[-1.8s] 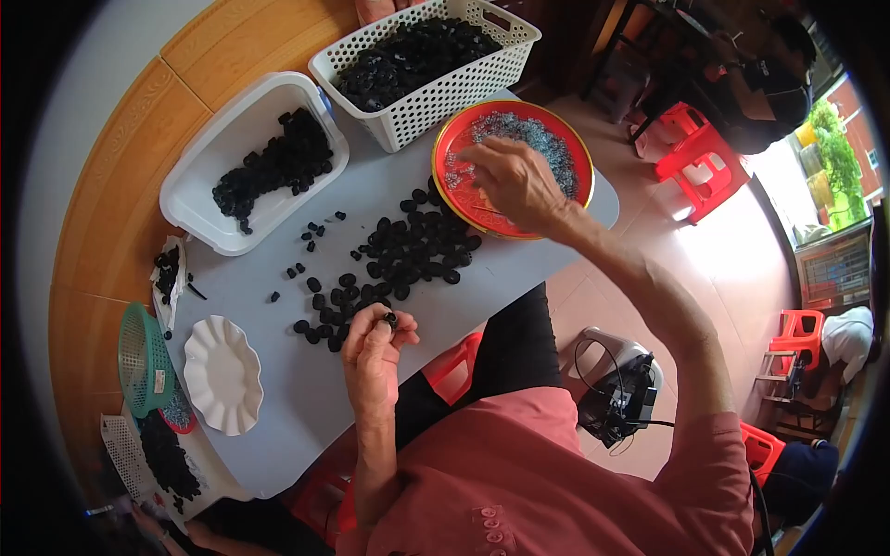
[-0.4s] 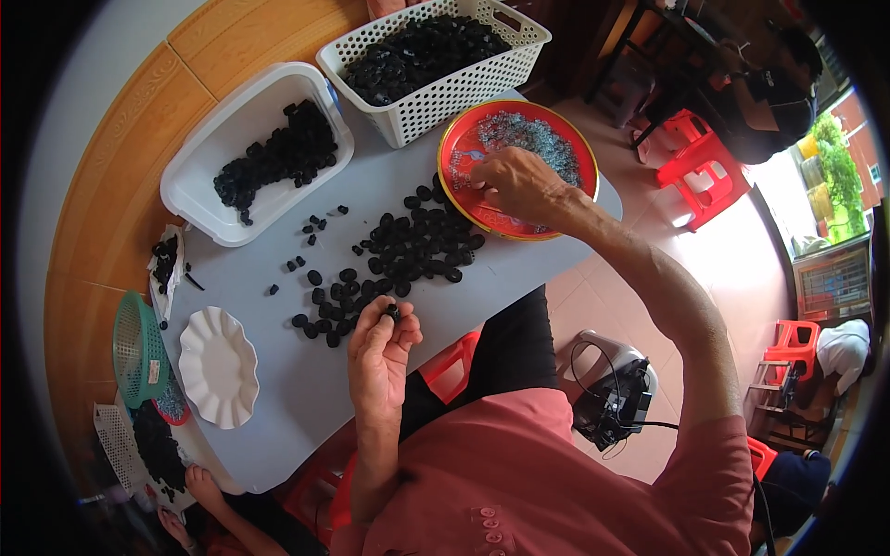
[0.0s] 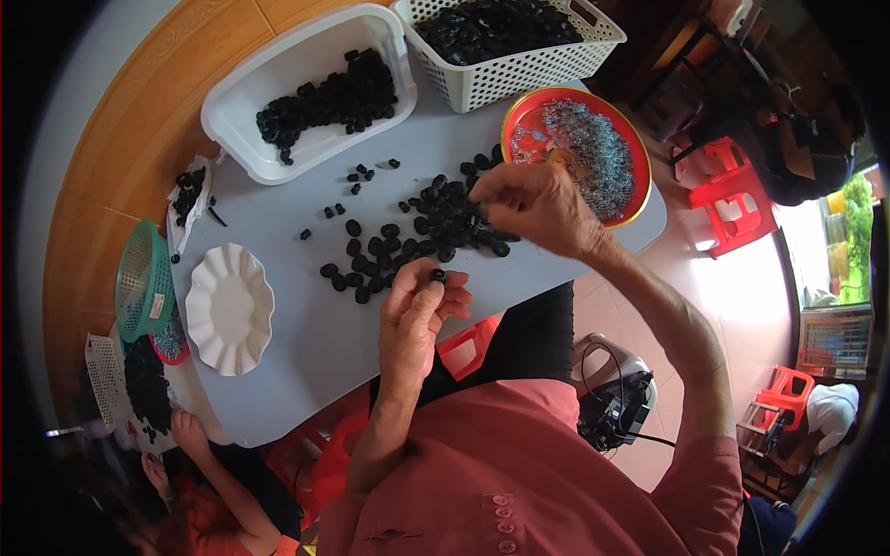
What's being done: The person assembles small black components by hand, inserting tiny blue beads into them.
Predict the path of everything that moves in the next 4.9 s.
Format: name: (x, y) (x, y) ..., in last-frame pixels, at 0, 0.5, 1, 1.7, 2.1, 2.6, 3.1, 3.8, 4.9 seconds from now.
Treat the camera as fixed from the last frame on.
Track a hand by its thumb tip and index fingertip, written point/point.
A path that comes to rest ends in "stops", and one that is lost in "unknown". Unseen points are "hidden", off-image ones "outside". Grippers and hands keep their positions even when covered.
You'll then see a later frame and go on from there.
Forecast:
black oval plastic housing: (437, 277) (430, 277) (414, 282) (412, 283) (424, 278) (436, 278) stops
small black plastic plunger: (306, 234) (306, 234) (306, 234) (347, 250) (430, 273) (443, 274) (444, 268) (442, 271) hidden
tiny blue spring: (476, 207) (424, 268) hidden hidden hidden hidden hidden hidden hidden
left hand: (435, 283)/(440, 264) (426, 285)/(434, 270) (413, 290)/(418, 273) (415, 292)/(417, 274) (421, 284)/(428, 268) (428, 282)/(438, 268) (429, 282)/(440, 268) (438, 278)/(445, 268) (438, 281)/(447, 271)
right hand: (495, 213)/(483, 200) (444, 273)/(433, 261) (366, 232)/(354, 227) (373, 244)/(358, 238) (445, 275)/(429, 267) (452, 273)/(439, 267) (453, 269)/(442, 261) (456, 271)/(442, 265) (461, 271)/(452, 271)

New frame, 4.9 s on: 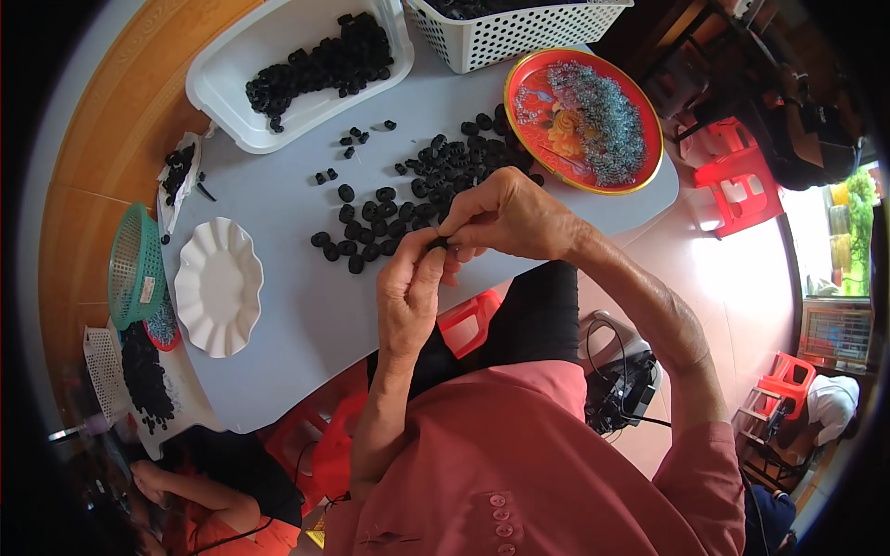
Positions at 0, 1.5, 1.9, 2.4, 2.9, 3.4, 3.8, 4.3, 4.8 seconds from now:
black oval plastic housing: (439, 243) hidden (447, 233) (448, 157) (449, 73) hidden hidden hidden hidden
black oval plastic housing: (346, 193) (346, 193) (346, 193) (346, 193) (346, 193) (346, 193) (361, 181) (398, 231) (459, 247)
left hand: (437, 248)/(447, 238) (437, 238)/(446, 239) (438, 240)/(447, 236) (446, 234)/(451, 238) (395, 249)/(428, 232) (416, 261)/(434, 247) (420, 259)/(431, 245) (387, 238)/(404, 217) (445, 253)/(459, 239)
right hand: (462, 237)/(452, 237) (445, 260)/(433, 214) (445, 263)/(437, 205) (451, 260)/(444, 213) (445, 98)/(448, 61) (359, 174)/(362, 154) (371, 184)/(369, 169) (417, 240)/(410, 222) (578, 127)/(588, 129)

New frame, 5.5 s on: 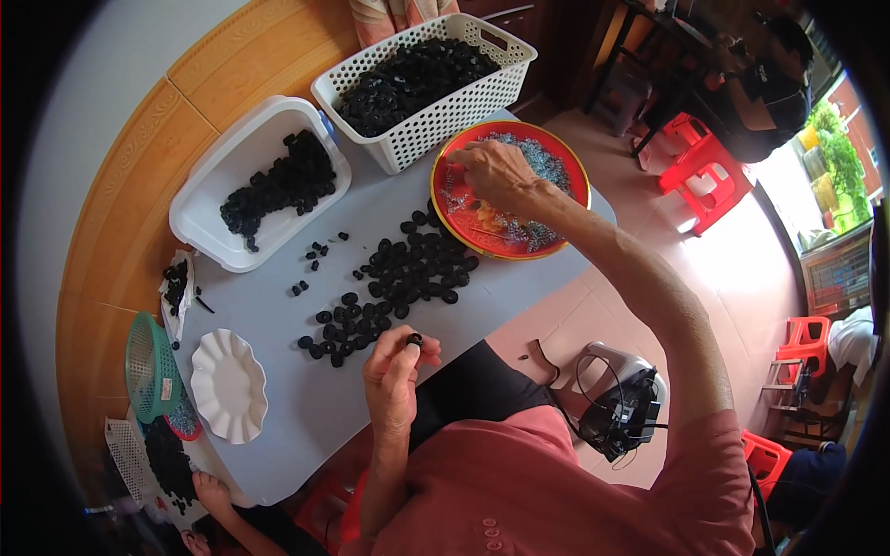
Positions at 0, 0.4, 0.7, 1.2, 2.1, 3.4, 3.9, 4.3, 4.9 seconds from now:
black oval plastic housing: (414, 339) (414, 336) (406, 337) (402, 334) (365, 341) stops
small black plastic plunger: (303, 285) (303, 285) (303, 285) (303, 285) (303, 285) hidden (333, 272) (370, 331) (375, 332)
tiny blue spring: hidden hidden hidden (449, 179) (365, 336) hidden hidden hidden hidden
left hand: (410, 346)/(419, 331) (410, 344)/(418, 329) (404, 345)/(411, 328) (400, 341)/(407, 325) (374, 342)/(382, 326) (379, 344)/(383, 330) (369, 344)/(376, 327) (370, 344)/(379, 330) (379, 344)/(384, 327)
right hand: (474, 170)/(462, 164) (470, 172)/(461, 161) (467, 162)/(462, 163) (459, 185)/(462, 179) (385, 334)/(370, 334) (345, 276)/(338, 273) (345, 272)/(334, 270) (383, 333)/(376, 327) (389, 328)/(373, 330)

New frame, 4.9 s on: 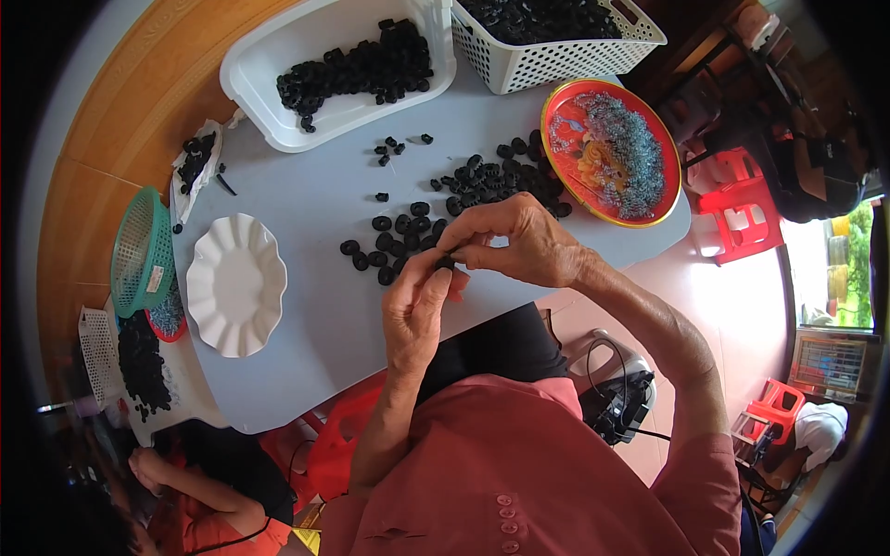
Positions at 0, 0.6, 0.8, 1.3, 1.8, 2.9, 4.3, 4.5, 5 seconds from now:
black oval plastic housing: (445, 263) (452, 263) (450, 264) (453, 263) (453, 259) (450, 256) (444, 262) (466, 211) (559, 9)
left hand: (445, 270)/(452, 252) (454, 268)/(462, 249) (451, 267)/(459, 250) (454, 267)/(463, 252) (452, 264)/(462, 249) (440, 261)/(455, 251) (424, 261)/(446, 260) (428, 264)/(444, 268) (429, 267)/(456, 266)
right hand: (467, 255)/(447, 252) (471, 263)/(453, 255) (469, 257)/(453, 254) (472, 255)/(461, 254) (469, 251)/(458, 249) (456, 282)/(449, 240) (446, 288)/(437, 237) (443, 296)/(436, 246) (533, 33)/(545, 5)

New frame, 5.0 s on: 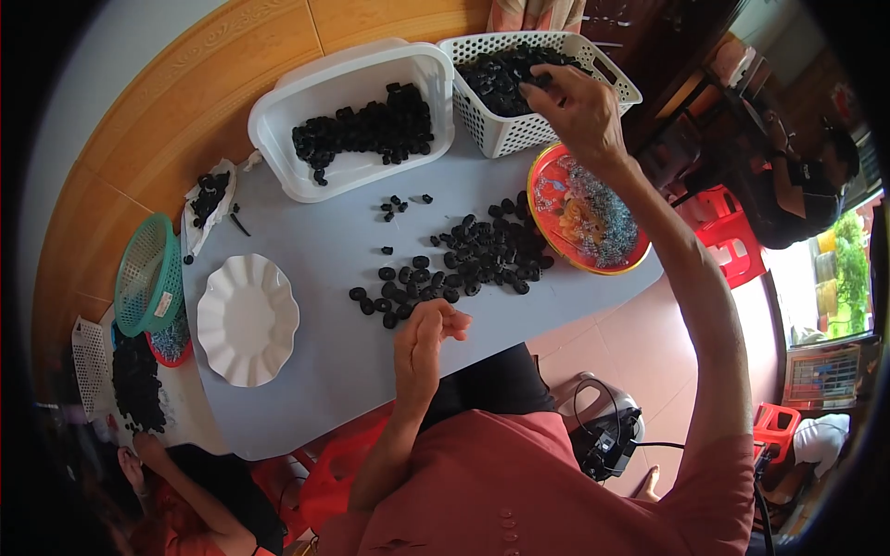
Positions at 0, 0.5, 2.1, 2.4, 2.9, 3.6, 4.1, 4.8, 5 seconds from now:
black oval plastic housing: hidden hidden (432, 309) (420, 312) (434, 323) (436, 327) (431, 329) stops
left hand: (427, 313)/(450, 312) (432, 316)/(453, 315) (437, 315)/(432, 301) (421, 322)/(416, 308) (438, 329)/(434, 315) (440, 335)/(439, 323) (432, 336)/(431, 322) stops
right hand: (520, 106)/(530, 79) (521, 190)/(514, 177) (444, 304)/(445, 309) (441, 308)/(438, 312) (452, 286)/(449, 287) (407, 217)/(401, 209) (472, 234)/(465, 230) (445, 245)/(443, 237) (449, 251)/(452, 242)

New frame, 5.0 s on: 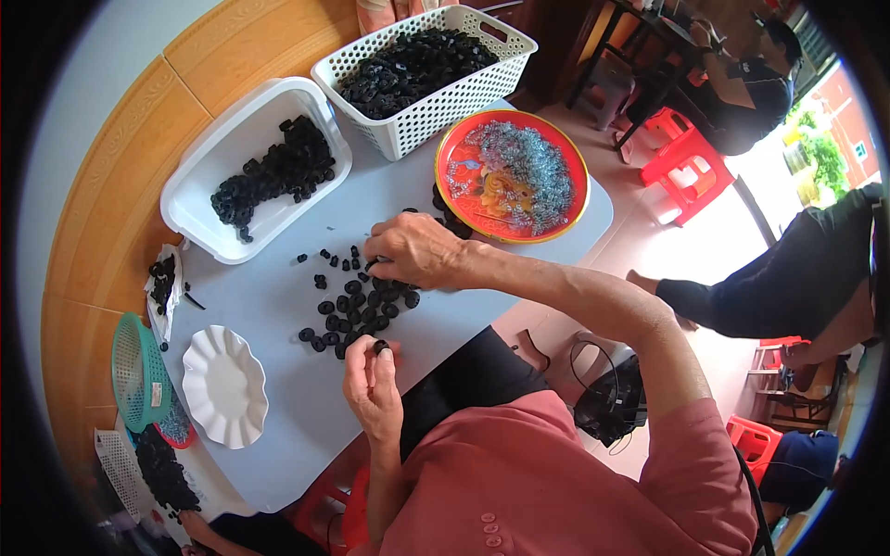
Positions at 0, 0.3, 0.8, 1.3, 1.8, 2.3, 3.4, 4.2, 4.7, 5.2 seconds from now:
small black plastic plunger: (302, 259) (302, 259) (302, 259) (302, 259) (302, 259) (302, 259) (302, 259) (302, 259) (304, 254) (350, 316)
tiny blue spring: hidden hidden hidden (484, 171) (403, 246) (407, 264) (382, 336) hidden hidden hidden
right hand: (378, 267)/(380, 258) (474, 178)/(469, 173) (506, 175)/(499, 172) (496, 171)/(489, 167) (416, 243)/(404, 240) (424, 268)/(412, 259) (395, 334)/(384, 326) (339, 248)/(331, 242) (310, 250)/(300, 249) (358, 310)/(350, 311)

